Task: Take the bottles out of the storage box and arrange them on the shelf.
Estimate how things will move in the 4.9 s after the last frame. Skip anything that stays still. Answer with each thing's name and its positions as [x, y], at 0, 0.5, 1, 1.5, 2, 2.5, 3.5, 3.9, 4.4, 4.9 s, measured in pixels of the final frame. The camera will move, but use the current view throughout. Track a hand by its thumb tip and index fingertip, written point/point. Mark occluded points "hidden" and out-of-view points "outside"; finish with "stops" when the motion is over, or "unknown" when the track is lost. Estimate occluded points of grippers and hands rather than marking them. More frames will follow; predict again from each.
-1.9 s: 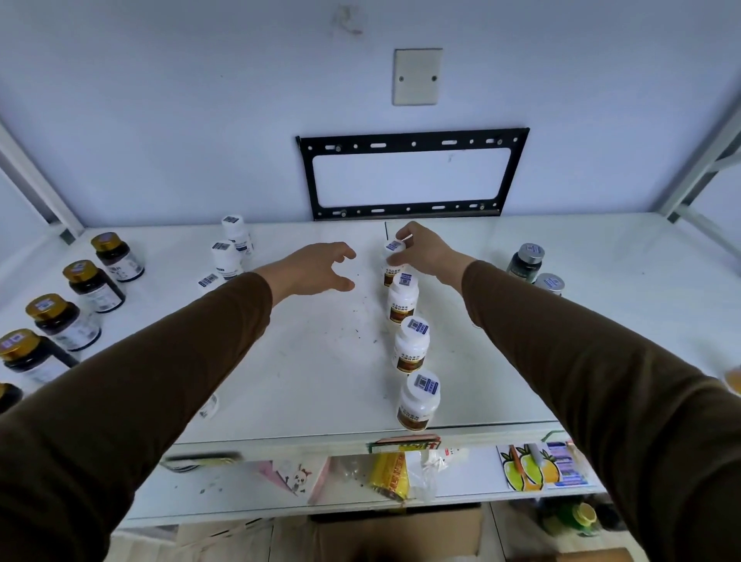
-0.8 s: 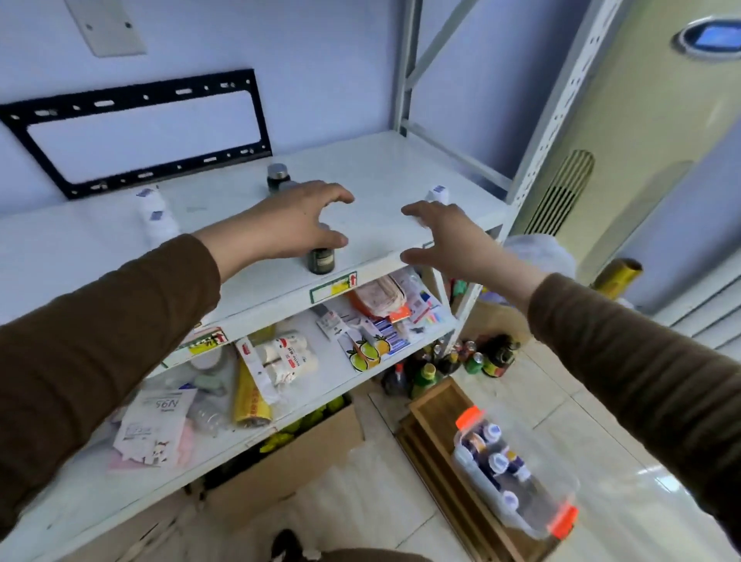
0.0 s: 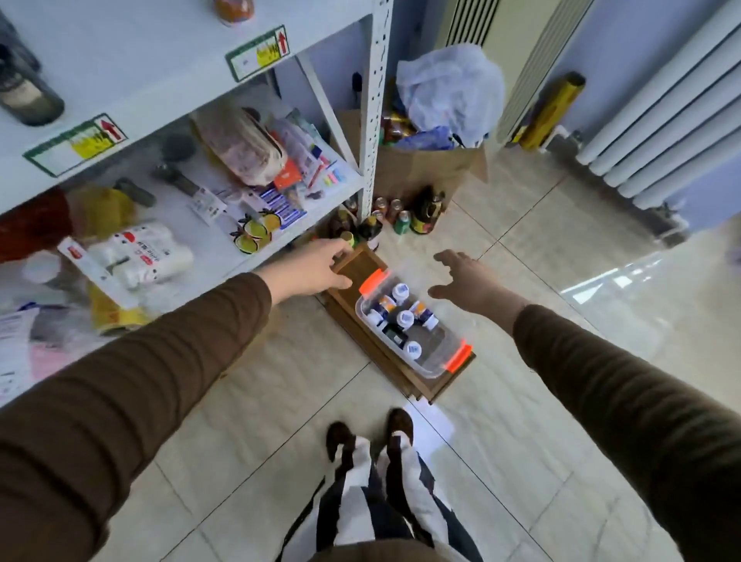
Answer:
white bottle with orange and blue label: [399, 294] [399, 294] [402, 293] [401, 294] [351, 222] [180, 71] outside outside outside outside
white bottle with orange and blue label: [404, 321] [404, 321] [403, 320] [418, 313] [396, 225] [272, 60] outside outside outside outside
left hand: [351, 284]/[352, 252] [389, 312]/[388, 290] [389, 298]/[403, 280] [404, 297]/[401, 277] [360, 211]/[343, 200] [197, 54]/[166, 50] outside outside outside outside
right hand: [431, 291]/[439, 256] [428, 322]/[429, 308] [403, 328]/[400, 308] [419, 314]/[420, 300] [402, 223]/[395, 206] [281, 52]/[261, 5] outside outside outside outside

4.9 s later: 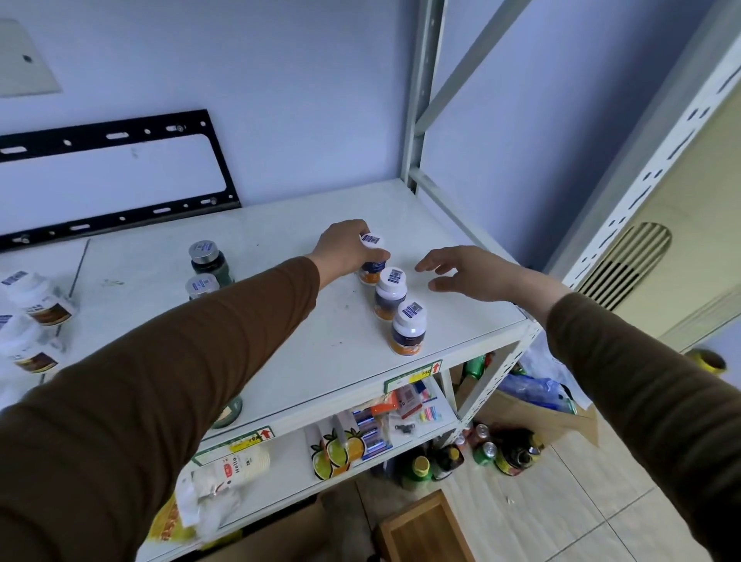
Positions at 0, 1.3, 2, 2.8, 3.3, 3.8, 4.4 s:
left hand: [387, 255]/[366, 247] [399, 550]/[395, 477] outside outside outside outside outside
right hand: [430, 283]/[419, 271] outside/[501, 504] outside outside outside outside outside

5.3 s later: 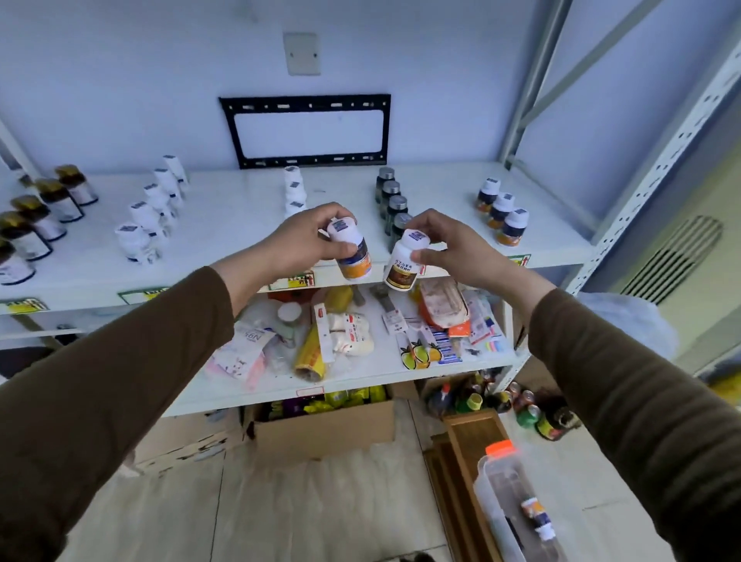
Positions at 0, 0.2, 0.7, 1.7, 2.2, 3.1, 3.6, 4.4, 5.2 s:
white bottle with orange and blue label: [348, 248] [374, 222] [467, 163] [473, 179] stops
white bottle with brown label: [406, 260] [427, 236] [517, 167] [528, 153] [504, 140] [335, 135] [298, 146] [283, 160] [301, 157]
left hand: [354, 251]/[354, 231] [377, 222]/[381, 203] [472, 163]/[467, 148] [478, 180]/[475, 171] [458, 163]/[455, 150] [289, 145]/[290, 131] [260, 161]/[262, 149] [254, 175]/[256, 165] [302, 158]/[307, 144]
right hand: [416, 258]/[410, 235] [435, 234]/[432, 213] [518, 171]/[519, 153] [527, 164]/[529, 151] [500, 147]/[500, 129] [338, 139]/[332, 122] [307, 153]/[303, 141] [298, 166]/[288, 155] [350, 164]/[345, 149]

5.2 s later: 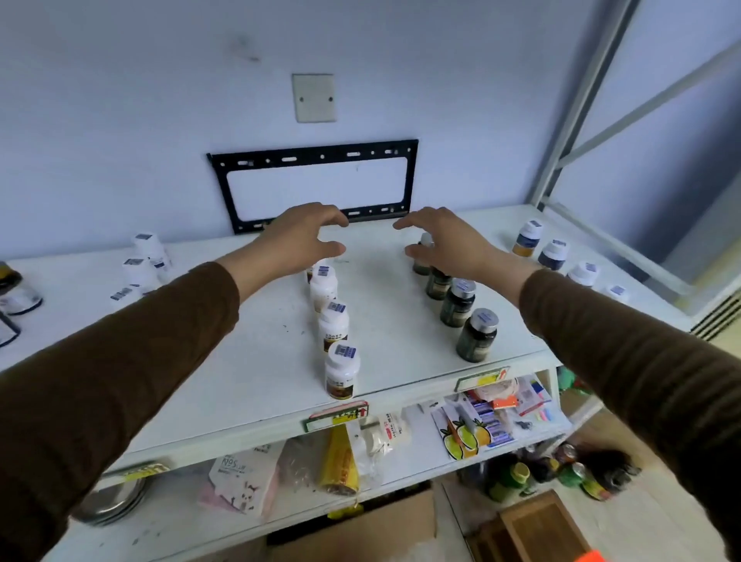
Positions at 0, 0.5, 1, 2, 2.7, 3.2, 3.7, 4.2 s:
dark green bottle with silver cap: hidden outside outside outside outside outside [720, 531] [713, 360]
left hand: [344, 246]/[348, 224] [560, 360]/[558, 326] [638, 525]/[633, 488] outside outside outside [680, 502]/[663, 491] [661, 340]/[665, 328]
right hand: [409, 248]/[397, 227] [602, 360]/[586, 328] [707, 551]/[685, 508] outside outside outside outside [736, 329]/[722, 314]

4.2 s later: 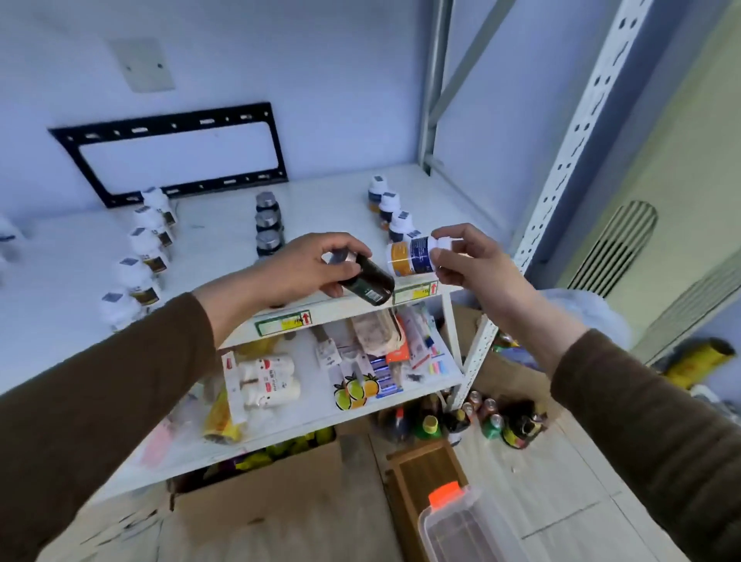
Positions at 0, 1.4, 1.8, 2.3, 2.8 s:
white bottle with orange and blue label: [417, 256] [336, 134] [319, 119] stops
dark green bottle with silver cap: [362, 277] [285, 153] [267, 160] [265, 183] [263, 184]
left hand: [358, 267]/[370, 257] [289, 154]/[285, 148] [277, 154]/[258, 156] [280, 180]/[257, 182] [281, 177]/[254, 185]
right hand: [434, 254]/[432, 242] [369, 172]/[369, 163] [355, 158]/[355, 148] [328, 160]/[327, 155] [315, 170]/[313, 165]

